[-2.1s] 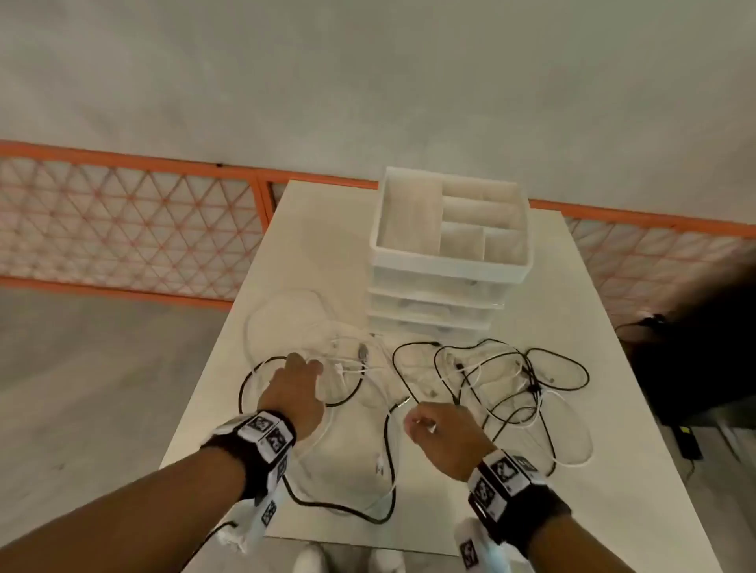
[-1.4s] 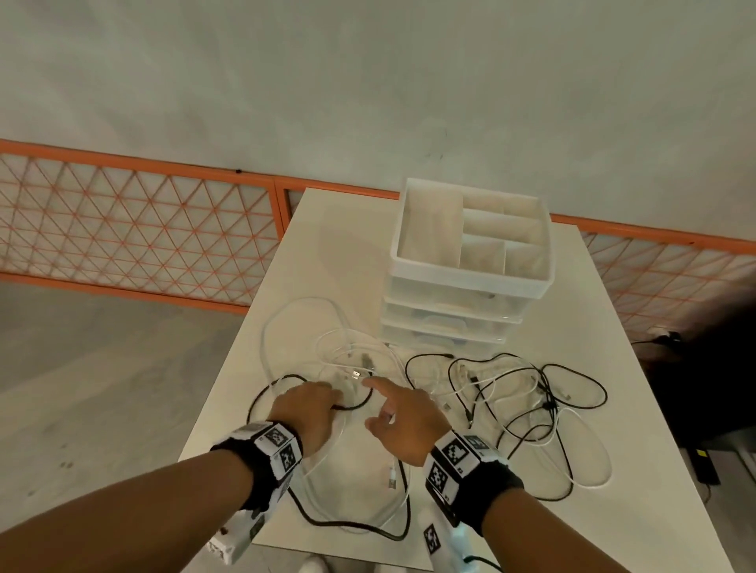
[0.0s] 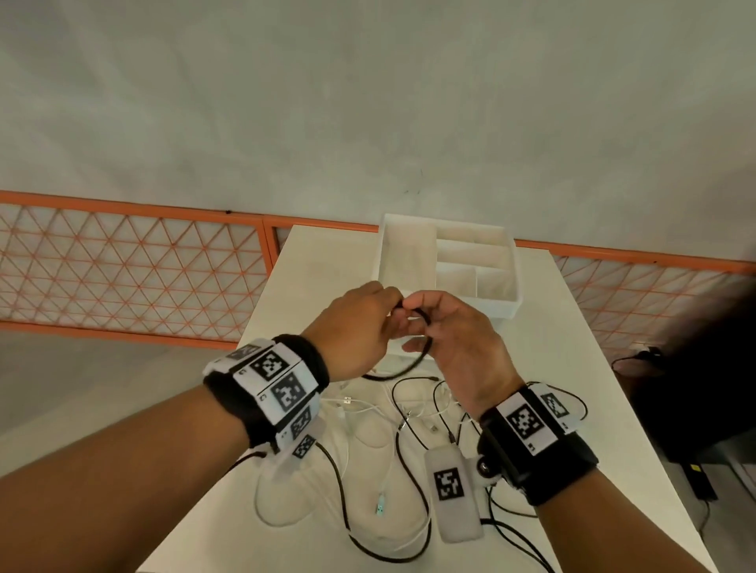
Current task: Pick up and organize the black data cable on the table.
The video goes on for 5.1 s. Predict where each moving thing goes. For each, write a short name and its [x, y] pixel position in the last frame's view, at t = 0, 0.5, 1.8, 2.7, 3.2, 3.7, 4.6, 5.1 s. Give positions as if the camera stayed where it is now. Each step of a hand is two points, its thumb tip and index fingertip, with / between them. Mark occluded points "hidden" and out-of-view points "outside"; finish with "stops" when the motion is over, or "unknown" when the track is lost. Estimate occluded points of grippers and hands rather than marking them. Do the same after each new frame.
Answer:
thick black data cable: [354, 473] [381, 299] [503, 372] [457, 375] [469, 340] [463, 359] [476, 333] [474, 330]
thin black data cables: [443, 413] [443, 413] [443, 413] [443, 413] [443, 413] [507, 395] [455, 288] [453, 413]
left hand: [396, 315]/[394, 317] [262, 192]/[278, 214] [376, 403]/[363, 427] [369, 372]/[375, 401] [325, 428]/[335, 441] [349, 370]/[347, 382] [409, 364]/[411, 384] [391, 298]/[396, 315]
right hand: [418, 324]/[403, 305] [437, 403]/[440, 423] [596, 260]/[580, 276] [481, 375]/[472, 353] [434, 387]/[431, 362] [401, 397]/[397, 407] [517, 235]/[513, 217] [487, 385]/[496, 370]

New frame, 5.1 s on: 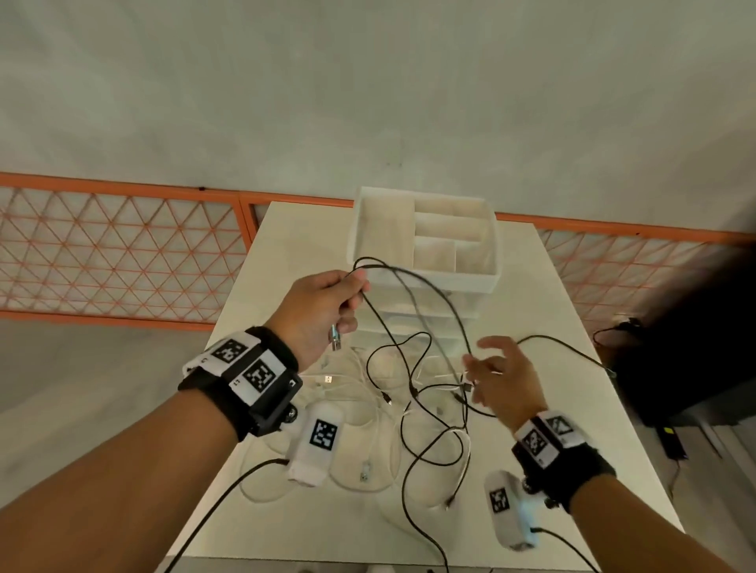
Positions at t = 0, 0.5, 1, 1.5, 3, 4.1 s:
thick black data cable: [449, 305] [457, 295] [462, 303] [450, 364] [401, 274] [405, 288]
thin black data cables: [419, 390] [407, 378] [421, 300] [439, 430] [409, 433] [439, 369]
left hand: [364, 273]/[369, 292] [373, 297]/[378, 326] [370, 326]/[383, 340] [336, 341]/[342, 353] [355, 294]/[375, 296] [356, 253]/[369, 261]
right hand: [465, 359]/[475, 344] [391, 310]/[377, 341] [394, 324]/[381, 334] [406, 547]/[441, 523] [402, 314]/[385, 325] [428, 289]/[425, 315]

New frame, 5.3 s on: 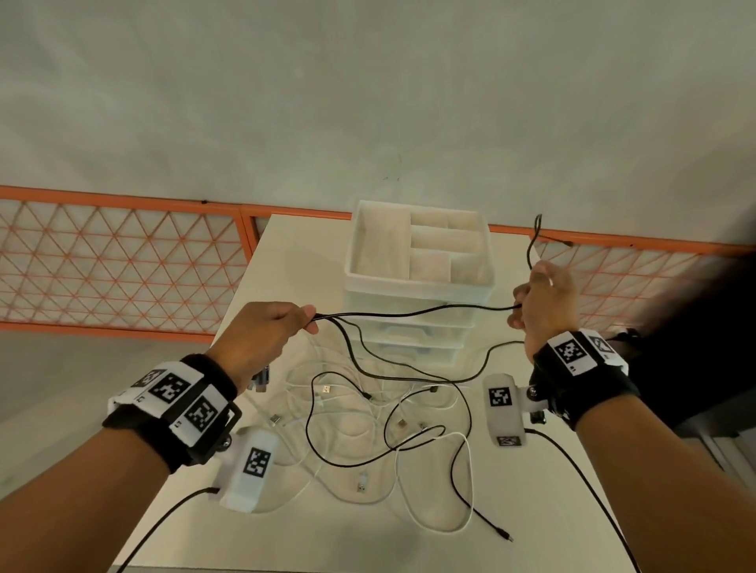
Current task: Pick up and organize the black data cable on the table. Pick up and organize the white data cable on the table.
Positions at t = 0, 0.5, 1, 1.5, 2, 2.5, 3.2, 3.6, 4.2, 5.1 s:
thick black data cable: [408, 378] [401, 338] [427, 364] [401, 362] [411, 363] [406, 368] [389, 380] [397, 376] [360, 342] [426, 368]
thin black data cables: [419, 343] [401, 425] [427, 364] [407, 330] [399, 325] [407, 347] [408, 354] [403, 364] [476, 356] [460, 357]
left hand: [312, 303]/[315, 332] [382, 312]/[378, 341] [321, 403]/[324, 420] [342, 327]/[343, 344] [359, 338]/[359, 358] [325, 337]/[299, 362] [283, 372]/[284, 392] [335, 358]/[340, 365] [346, 346]/[353, 359] [326, 377]/[327, 395]
right hand: [539, 272]/[532, 264] [386, 352]/[387, 357] [440, 384]/[435, 348] [447, 308]/[443, 311] [462, 254]/[459, 242] [499, 310]/[498, 296] [538, 272]/[533, 256] [446, 346]/[440, 337] [347, 354]/[366, 342] [426, 435]/[424, 407]

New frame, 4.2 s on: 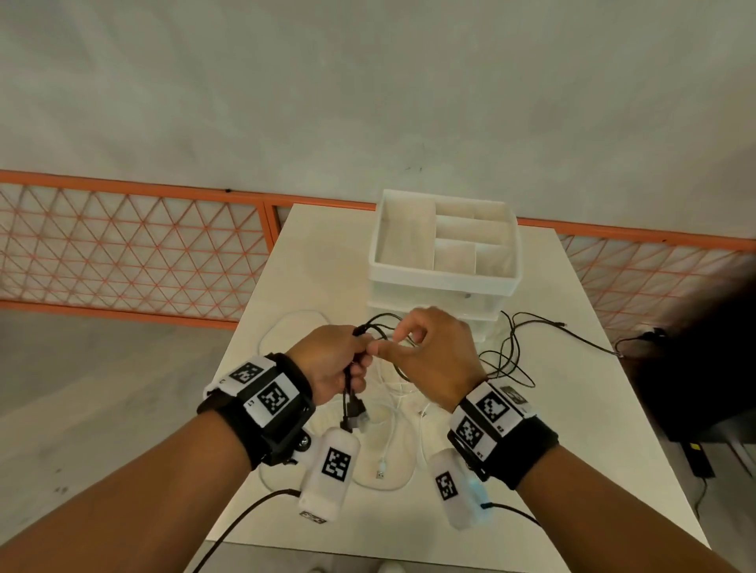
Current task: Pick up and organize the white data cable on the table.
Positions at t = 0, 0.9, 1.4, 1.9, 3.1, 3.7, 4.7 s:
thick black data cable: [384, 331] [449, 359] [438, 338] [451, 343] [428, 352] [419, 312] [391, 338]
thin black data cables: [502, 348] [485, 349] [450, 339] [458, 337] [435, 344] [419, 300] [397, 323]
white data cable: [425, 431] [425, 431] [454, 361] [460, 329] [453, 347] [432, 311] [410, 284]
left hand: [370, 334]/[377, 347] [348, 364]/[349, 382] [408, 328]/[405, 342] [420, 319]/[410, 339] [322, 295]/[319, 321] [314, 223]/[317, 247] [255, 241]/[272, 262]
right hand: [372, 342]/[391, 330] [446, 426]/[445, 398] [458, 278]/[484, 239] [482, 251]/[468, 239] [520, 307]/[503, 293] [517, 345]/[509, 367] [535, 282]/[542, 297]

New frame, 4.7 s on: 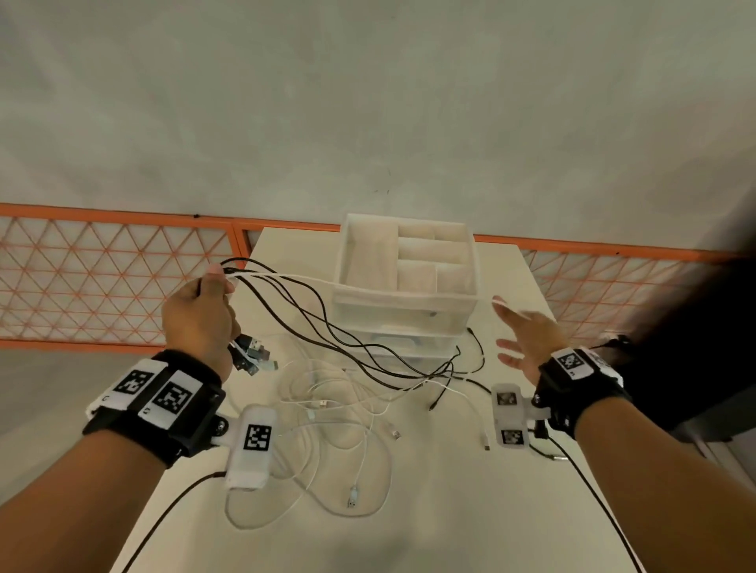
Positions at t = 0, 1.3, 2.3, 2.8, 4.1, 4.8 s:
thick black data cable: [354, 360] [377, 411] [400, 350] [418, 375] [350, 359] [394, 364]
thin black data cables: [360, 345] [394, 308] [405, 344] [445, 363] [373, 357] [416, 362]
white data cable: [366, 307] [394, 328] [422, 341] [450, 357] [376, 351] [410, 356]
white data cable: [345, 443] [345, 443] [345, 443] [345, 439] [263, 328] [441, 313]
left hand: [215, 269]/[232, 289] [302, 282]/[323, 314] [300, 368]/[303, 391] [320, 366]/[313, 390] [326, 317]/[310, 323] [350, 316]/[346, 323]
right hand: [493, 298]/[501, 312] [452, 338]/[461, 353] [471, 319]/[477, 321] [391, 437]/[380, 425] [361, 269]/[356, 287] [409, 285]/[402, 284]

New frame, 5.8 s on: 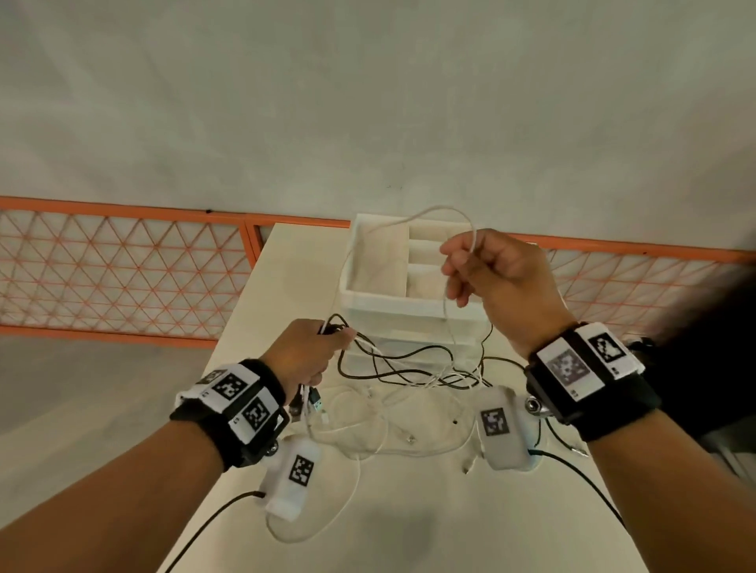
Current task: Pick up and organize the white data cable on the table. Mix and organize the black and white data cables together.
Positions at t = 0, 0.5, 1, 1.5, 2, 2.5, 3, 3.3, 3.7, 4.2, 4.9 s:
thick black data cable: [402, 369] [400, 385] [383, 370] [386, 374] [424, 384] [395, 368] [388, 351] [391, 296] [377, 383] [397, 328] [428, 340]
thin black data cables: [413, 360] [418, 388] [418, 376] [421, 377] [448, 382] [425, 377] [406, 363] [406, 284] [388, 387] [396, 285] [429, 311]
white data cable: [408, 372] [412, 382] [406, 381] [409, 383] [430, 393] [407, 364] [401, 340] [398, 284] [388, 389] [397, 299] [405, 316]
white data cable: [443, 272] [433, 264] [474, 345] [475, 308] [475, 293] [438, 303] [407, 328] [424, 284] [375, 402] [416, 309] [434, 289]
left hand: [352, 331]/[340, 344] [392, 339]/[374, 358] [325, 296]/[320, 312] [315, 295]/[299, 311] [392, 355]/[377, 370] [331, 258]/[351, 307] [362, 248]/[331, 280] [355, 194]/[383, 236] [372, 297]/[370, 332] [301, 227]/[320, 261] [330, 370]/[301, 375]
right hand: [460, 254]/[446, 254] [447, 196]/[426, 201] [517, 299]/[518, 317] [507, 293]/[507, 323] [518, 229]/[498, 282] [516, 323]/[532, 298] [429, 375]/[423, 314] [393, 348]/[405, 338] [358, 343]/[367, 270] [469, 353]/[476, 379] [523, 294]/[518, 331]

